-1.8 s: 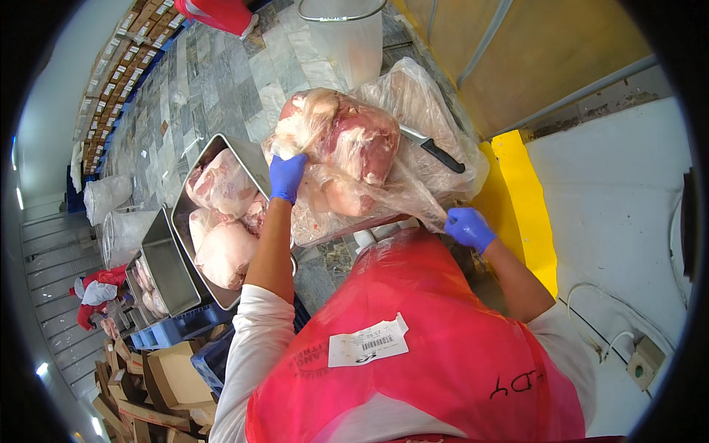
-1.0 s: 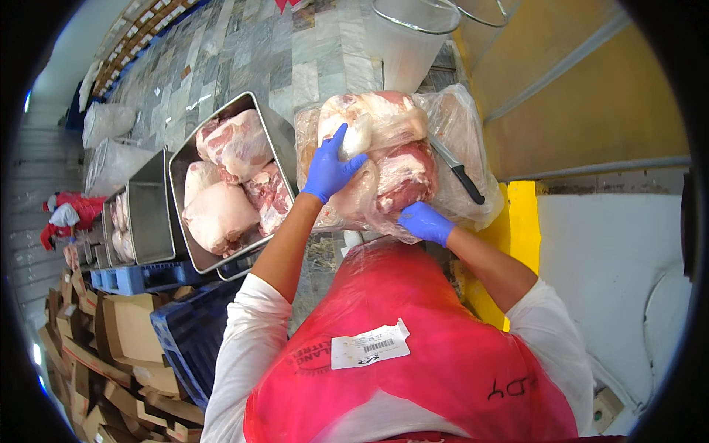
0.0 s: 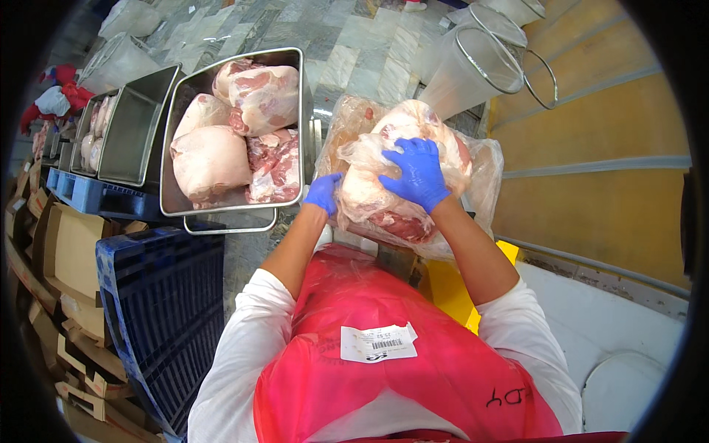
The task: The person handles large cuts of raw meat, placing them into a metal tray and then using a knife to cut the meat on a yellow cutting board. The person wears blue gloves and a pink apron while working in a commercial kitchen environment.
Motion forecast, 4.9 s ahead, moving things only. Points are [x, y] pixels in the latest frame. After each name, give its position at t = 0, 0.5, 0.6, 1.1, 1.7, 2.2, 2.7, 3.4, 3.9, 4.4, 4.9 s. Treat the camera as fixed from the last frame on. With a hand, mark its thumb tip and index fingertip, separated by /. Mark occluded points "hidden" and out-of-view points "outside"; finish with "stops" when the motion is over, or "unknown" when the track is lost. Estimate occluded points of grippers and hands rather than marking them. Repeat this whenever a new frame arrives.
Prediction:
clear plastic meat wrap: [354, 183] [422, 135] [472, 146] [420, 175] [437, 216] [415, 206] [408, 200] [387, 186] [400, 189] [411, 208] [413, 217]
left hand: [342, 173]/[353, 172] [475, 84]/[472, 87] [525, 109]/[519, 107] [401, 236]/[394, 212] [413, 209]/[445, 175] [390, 220]/[402, 201] [384, 189]/[392, 169] [369, 139]/[380, 135] [400, 186]/[389, 152] [405, 210]/[406, 182] [412, 232]/[421, 203]
right hand: [384, 176]/[387, 153] [389, 182]/[400, 156] [398, 178]/[410, 157] [445, 182]/[464, 157] [427, 240]/[426, 228] [446, 179]/[453, 170] [436, 203]/[455, 183] [425, 228]/[439, 221] [411, 176]/[409, 175] [429, 207]/[425, 198] [416, 163]/[414, 174]

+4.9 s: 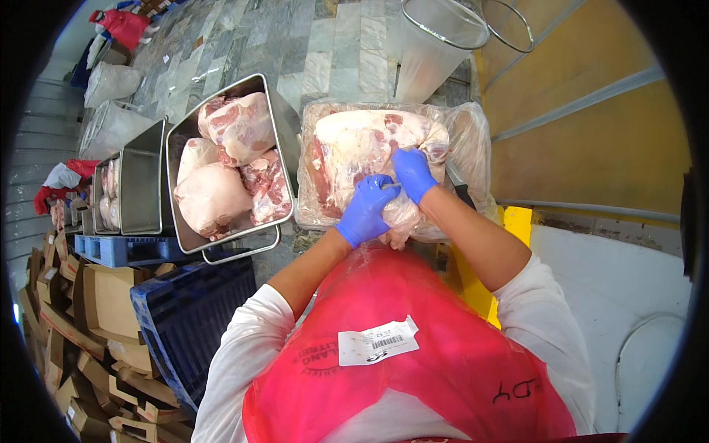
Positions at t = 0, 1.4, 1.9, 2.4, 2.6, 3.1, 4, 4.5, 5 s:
clear plastic meat wrap: [399, 205] [351, 182] [353, 198] [362, 195] [364, 196] [371, 194] [371, 188] stops
black-handled knife: [459, 186] [459, 186] [459, 186] [454, 185] [457, 195] [464, 211] [441, 210] [434, 200] [470, 209]
left hand: [398, 221]/[399, 190] [341, 167]/[330, 143] [346, 173]/[381, 163] [343, 171]/[360, 162] [344, 173]/[360, 164] [351, 170]/[368, 156] [354, 176]/[364, 146] [354, 192]/[363, 142] [373, 143]/[355, 132]
right hand: [393, 150]/[395, 161] [351, 175]/[366, 162] [352, 200]/[361, 184] [459, 213]/[469, 204] [460, 220]/[469, 213] [487, 250]/[494, 225] [450, 244]/[461, 223] [439, 230]/[451, 212] [482, 246]/[493, 225]

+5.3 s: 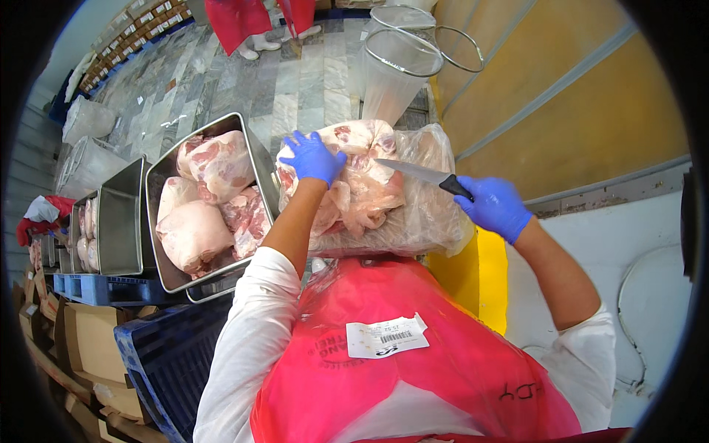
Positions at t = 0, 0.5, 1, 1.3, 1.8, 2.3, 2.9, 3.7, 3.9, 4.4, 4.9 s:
clear plastic meat wrap: [354, 205] [354, 205] [354, 205] [354, 205] [357, 206] [351, 207] [337, 207] stops
black-handled knife: [435, 177] [411, 142] [417, 201] [407, 205] [432, 205] [417, 177] [419, 192] [401, 211] [403, 212] [417, 218] [423, 177]
left hand: [338, 153]/[311, 134] [342, 162]/[305, 138] [333, 160]/[303, 139] [327, 156]/[306, 138] [342, 191]/[347, 175] [342, 185]/[336, 180] [329, 179]/[314, 159] [336, 165]/[336, 159] [337, 162]/[338, 158] [332, 166]/[330, 161] [328, 164]/[297, 148]
right hand: [460, 199]/[462, 189] [439, 148]/[447, 143] [435, 229]/[442, 216] [417, 233]/[425, 224] [454, 241]/[459, 221] [456, 197]/[449, 180] [455, 214]/[441, 189] [417, 238]/[418, 218] [418, 239]/[419, 219] [439, 250]/[441, 225] [456, 199]/[449, 178]

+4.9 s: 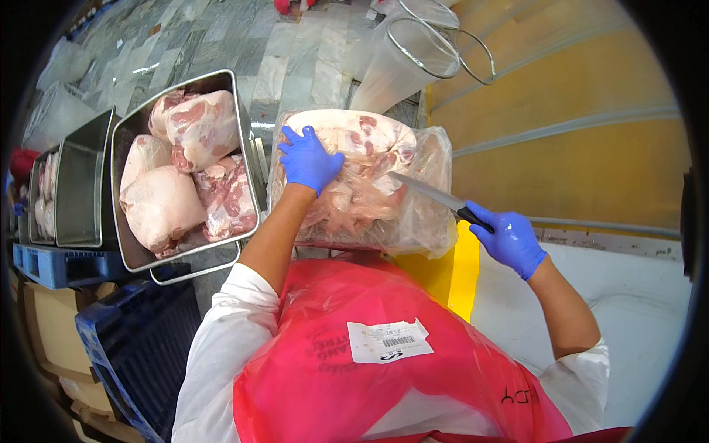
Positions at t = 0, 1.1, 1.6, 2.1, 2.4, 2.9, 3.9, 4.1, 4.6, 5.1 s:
black-handled knife: [446, 199] [402, 213] [450, 218] [438, 188] [425, 216] [388, 209] [373, 210] [369, 211] [391, 219] [436, 201]
left hand: [338, 155]/[304, 129] [317, 154]/[304, 143] [327, 150]/[292, 133] [331, 159]/[292, 136] [324, 157]/[291, 135] [309, 151]/[283, 132] [308, 151]/[288, 130] [307, 145]/[288, 125] [313, 143]/[295, 122] [324, 146]/[301, 121]
right hand: [475, 229]/[471, 206] [408, 243]/[415, 223] [476, 254]/[474, 233] [471, 210]/[458, 191] [442, 252]/[440, 229] [391, 239]/[397, 223] [369, 244]/[376, 237] [360, 245]/[365, 235] [388, 257]/[400, 245] [463, 232]/[469, 218]

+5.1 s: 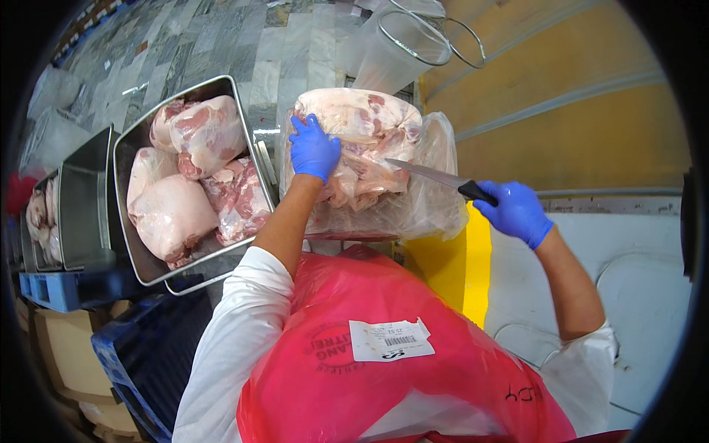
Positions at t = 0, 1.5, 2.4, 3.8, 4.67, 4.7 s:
black-handled knife: [449, 179] [391, 202] [431, 239] [393, 206] [436, 200] [437, 197]
left hand: [334, 139]/[309, 117] [320, 144]/[310, 124] [325, 142]/[315, 123] [312, 140]/[300, 125] [322, 148]/[306, 123] [322, 147]/[308, 123]
right hand: [478, 206]/[482, 192] [393, 233]/[403, 229] [434, 273]/[442, 265] [392, 232]/[400, 232] [455, 229]/[462, 215] [456, 224]/[463, 211]

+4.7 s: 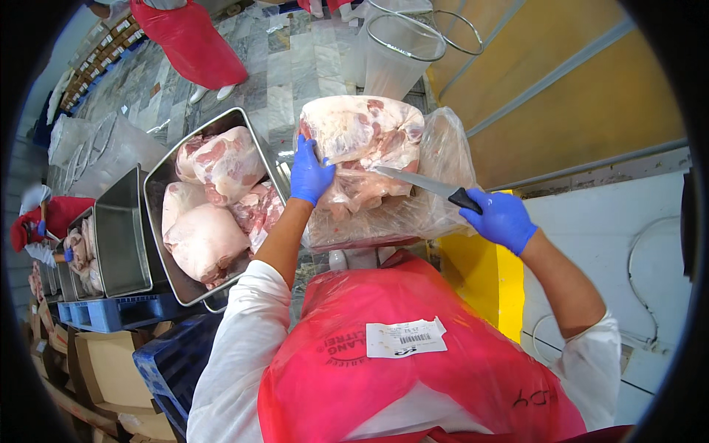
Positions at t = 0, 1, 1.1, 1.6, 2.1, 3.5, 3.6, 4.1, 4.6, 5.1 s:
black-handled knife: [441, 189] [400, 211] [394, 211] [395, 208] [414, 218] [397, 106] [399, 108] [408, 115] [407, 124] [407, 127]
left hand: [329, 161]/[311, 141] [319, 161]/[302, 139] [318, 160]/[300, 137] [365, 158]/[350, 142] [363, 161]/[353, 159] [371, 158]/[364, 151] [368, 158]/[363, 153] [365, 163]/[363, 161] [366, 156]/[360, 155] [372, 164]/[364, 168]
right hand: [465, 214]/[471, 200] [411, 231]/[421, 227] [403, 231]/[413, 229] [402, 229]/[414, 229] [422, 244]/[432, 243] [393, 139]/[394, 143] [391, 143]/[393, 145] [396, 157]/[395, 154] [396, 166]/[395, 163] [398, 168]/[396, 164]

